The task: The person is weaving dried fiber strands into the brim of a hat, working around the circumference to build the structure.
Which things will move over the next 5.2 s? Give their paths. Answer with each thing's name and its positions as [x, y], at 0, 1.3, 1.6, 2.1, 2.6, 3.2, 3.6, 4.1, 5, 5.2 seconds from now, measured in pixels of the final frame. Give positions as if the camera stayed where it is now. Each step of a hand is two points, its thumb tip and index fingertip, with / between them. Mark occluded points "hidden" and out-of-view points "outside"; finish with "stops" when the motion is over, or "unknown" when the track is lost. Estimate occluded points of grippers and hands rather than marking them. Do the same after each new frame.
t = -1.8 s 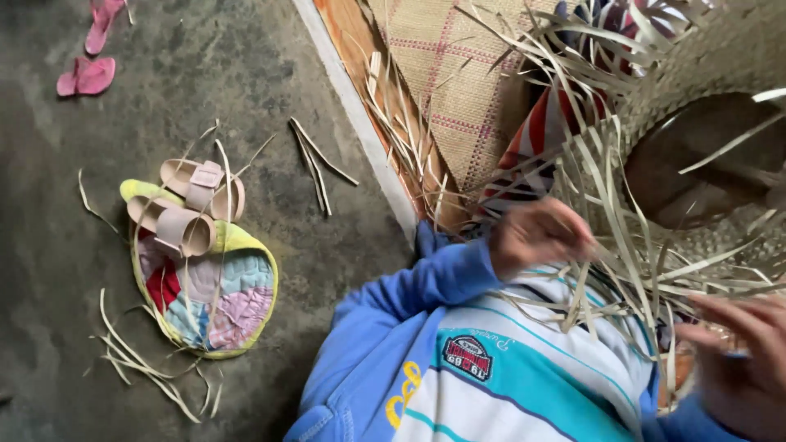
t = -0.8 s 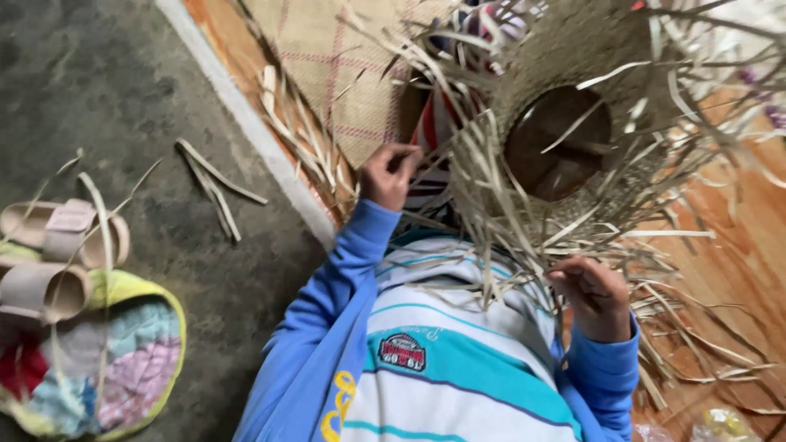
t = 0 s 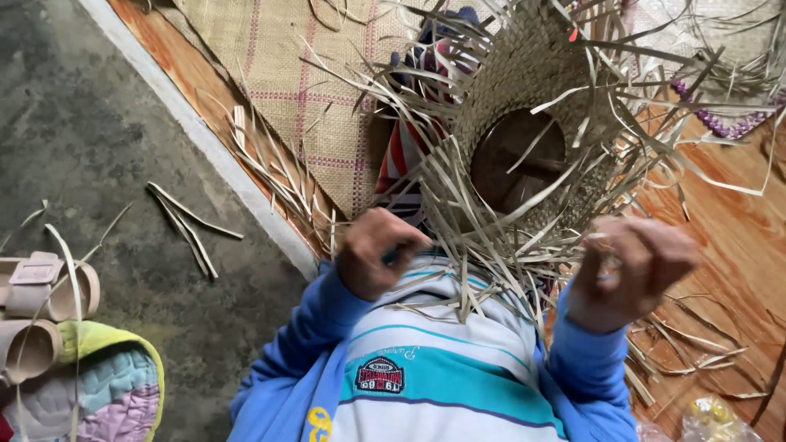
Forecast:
partly woven straw hat: [531, 133] [531, 133] [531, 133] [531, 133] [531, 133] [528, 120] [529, 119] [527, 118] [514, 111] [527, 111]
long dried fiber strand: [506, 242] [525, 304] [500, 263] [522, 236] [420, 173] [443, 140] [448, 136] [450, 126] [440, 146] [443, 144]
left hand: [422, 243]/[420, 245] [520, 346]/[552, 336] [500, 263]/[495, 263] [444, 273]/[440, 274] [348, 204]/[343, 197] [436, 146]/[428, 148] [437, 141]/[431, 149] [436, 137]/[429, 150] [422, 160]/[420, 154] [428, 156]/[425, 152]
right hand: [586, 228]/[589, 228] [522, 261]/[537, 256] [506, 267]/[500, 264] [594, 203]/[586, 209] [497, 130]/[495, 127] [459, 130]/[460, 128] [467, 121]/[469, 118] [463, 116]/[473, 111] [517, 90]/[526, 92] [504, 88]/[519, 65]

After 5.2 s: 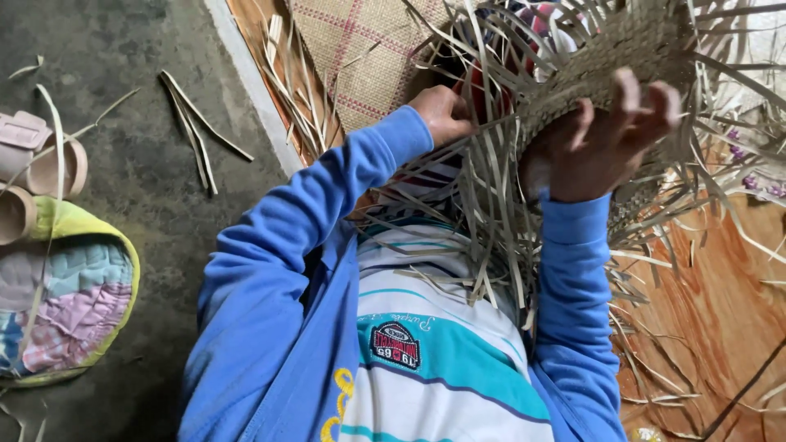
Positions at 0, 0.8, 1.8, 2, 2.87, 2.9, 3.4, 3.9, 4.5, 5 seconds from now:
partly woven straw hat: [604, 120] [611, 129] [622, 139] [621, 136] [612, 123] [611, 123] [607, 125] stops
left hand: [473, 131]/[469, 127] [470, 125]/[468, 126] [476, 124]/[462, 132] [459, 119]/[453, 133] [477, 114]/[473, 127] [474, 108]/[471, 125] [477, 137]/[477, 130] [478, 147]/[486, 127] [472, 140]/[477, 129] [479, 137]/[486, 133]
right hand: [596, 87]/[626, 69] [512, 150]/[549, 119] [489, 148]/[488, 138] [497, 151]/[501, 130] [497, 143]/[491, 132] [498, 144]/[492, 133] [493, 145]/[485, 135] [496, 120]/[495, 114] [489, 121]/[495, 96] [488, 148]/[482, 141]

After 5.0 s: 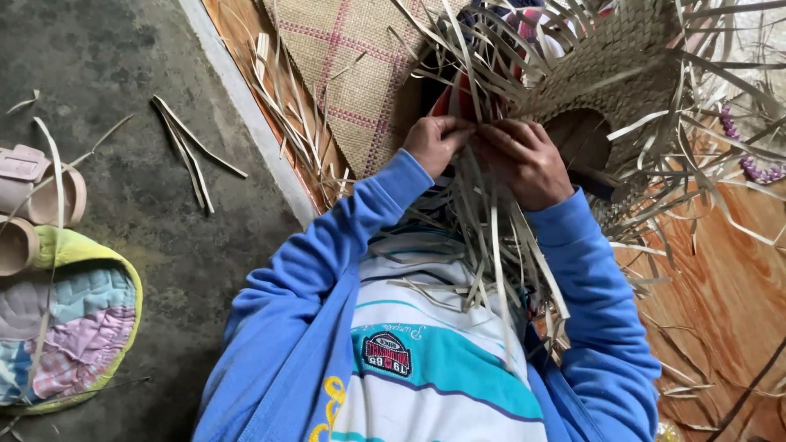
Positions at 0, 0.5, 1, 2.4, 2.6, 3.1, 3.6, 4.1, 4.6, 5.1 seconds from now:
partly woven straw hat: [592, 113] [594, 118] [595, 115] [598, 118] [599, 117] [596, 121] [592, 122] [592, 126] [602, 126] [593, 123]
left hand: [472, 136]/[479, 131] [473, 130]/[476, 129] [471, 139]/[476, 123] [474, 139]/[476, 130] [476, 138]/[480, 123] [478, 131]/[484, 129] [485, 135]/[483, 129] [487, 131]/[483, 135] [485, 134]/[483, 125] [475, 128]/[482, 118]
right hand: [478, 146]/[472, 139] [482, 139]/[477, 131] [486, 109]/[488, 94] [485, 107]/[489, 101] [498, 116]/[499, 107] [493, 136]/[495, 140] [500, 144]/[492, 134] [495, 148]/[492, 141] [509, 108]/[524, 103] [506, 142]/[504, 135]

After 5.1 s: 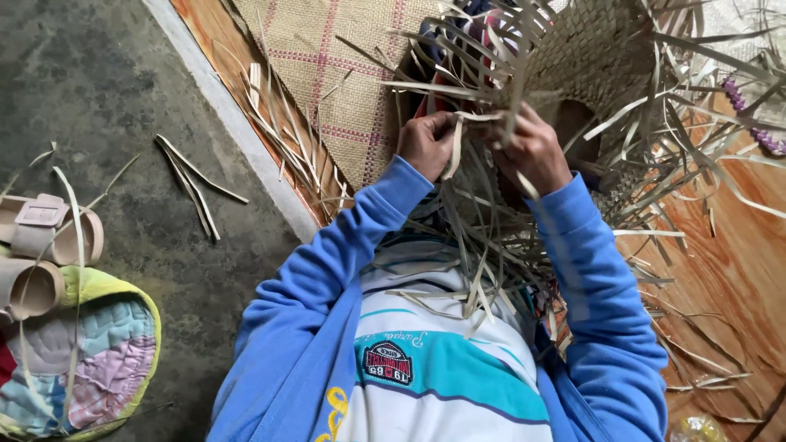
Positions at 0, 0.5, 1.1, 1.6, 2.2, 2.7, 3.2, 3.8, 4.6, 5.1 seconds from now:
left hand: [460, 131]/[465, 120] [471, 119]/[467, 118] [467, 126]/[465, 107] [465, 127]/[462, 131] [469, 120]/[461, 128] [476, 124]/[462, 117] [453, 116]/[456, 114] [478, 111]/[456, 131] [487, 115]/[461, 119] [472, 119]/[470, 110]
right hand: [490, 140]/[486, 134] [470, 104]/[469, 103] [477, 115]/[479, 105] [486, 143]/[476, 133] [496, 150]/[483, 140] [487, 84]/[514, 95] [485, 118]/[489, 112] [532, 121]/[499, 138] [491, 126]/[502, 113] [505, 101]/[515, 106]

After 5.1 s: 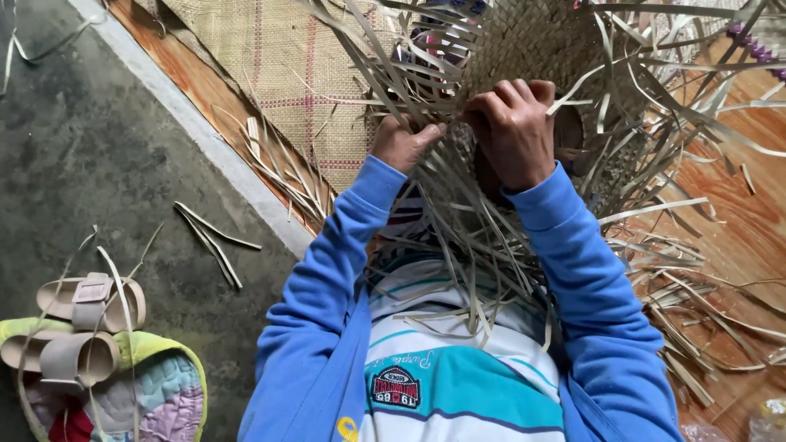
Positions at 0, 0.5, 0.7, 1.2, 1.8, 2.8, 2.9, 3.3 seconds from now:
left hand: [442, 128]/[440, 120] [450, 124]/[442, 128] [450, 122]/[440, 133] [457, 126]/[445, 135] [432, 119]/[428, 133] [415, 170]/[421, 165] [413, 170]/[421, 163] [425, 160]/[426, 157]
right hand: [465, 107]/[474, 110] [457, 143]/[467, 159] [454, 147]/[462, 156] [480, 280]/[498, 277] [451, 173]/[444, 176] [455, 161]/[421, 149] [456, 161]/[427, 144] [462, 172]/[457, 171]

